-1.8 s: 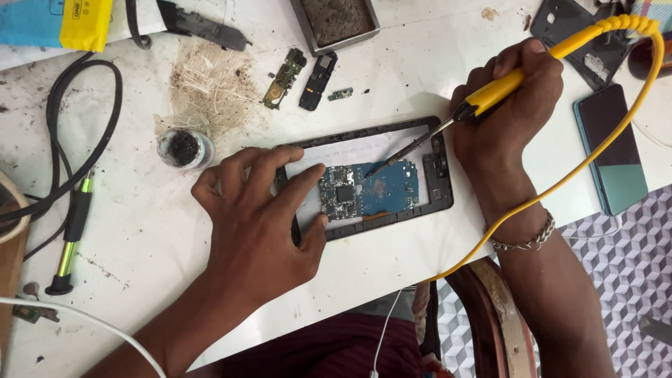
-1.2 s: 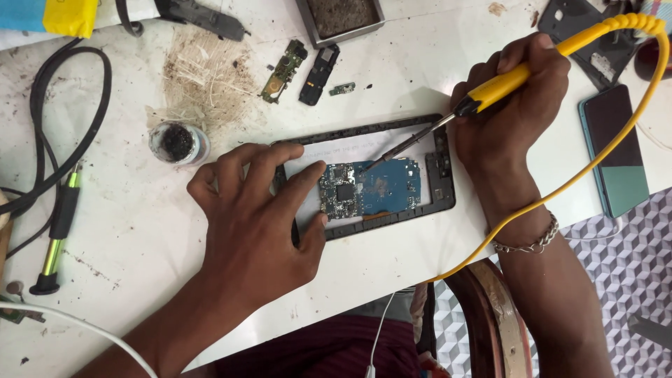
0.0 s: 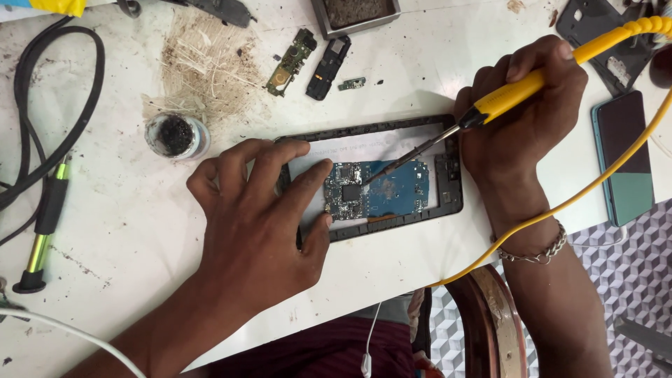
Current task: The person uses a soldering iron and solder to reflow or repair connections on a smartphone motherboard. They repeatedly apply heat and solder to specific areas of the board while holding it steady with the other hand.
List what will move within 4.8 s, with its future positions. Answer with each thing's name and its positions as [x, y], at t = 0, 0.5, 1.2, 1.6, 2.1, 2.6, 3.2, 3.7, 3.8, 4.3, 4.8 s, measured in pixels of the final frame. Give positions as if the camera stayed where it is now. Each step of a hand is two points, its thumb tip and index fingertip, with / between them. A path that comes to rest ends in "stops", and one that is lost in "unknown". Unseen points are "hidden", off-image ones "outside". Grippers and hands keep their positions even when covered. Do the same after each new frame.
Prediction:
yellow soldering iron: [506, 97] [501, 96] [498, 93] [496, 92] [495, 88] [497, 90] [496, 91] [506, 95] [505, 95] [497, 106] [501, 102]
right hand: [567, 52]/[518, 90] [566, 56]/[515, 94] [569, 53]/[520, 86] [565, 51]/[520, 81] [560, 46]/[512, 84] [561, 47]/[517, 83] [561, 45]/[513, 82] [579, 46]/[526, 83] [580, 42]/[528, 81] [559, 57]/[523, 83] [564, 55]/[518, 82]

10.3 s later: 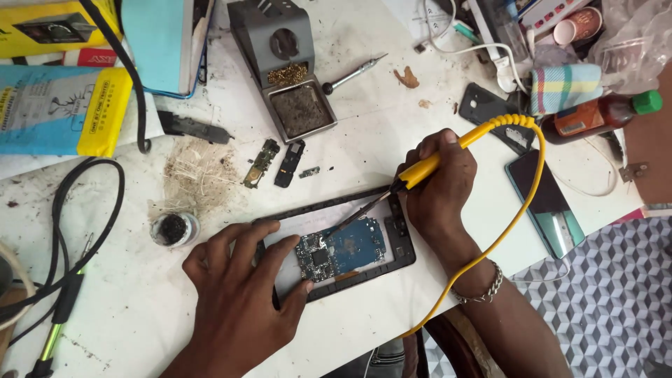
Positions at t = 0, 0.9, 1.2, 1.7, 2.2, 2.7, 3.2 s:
right hand: [453, 135]/[429, 155] [459, 130]/[434, 153] [464, 129]/[433, 152] [457, 131]/[431, 155] [464, 132]/[432, 153] stops

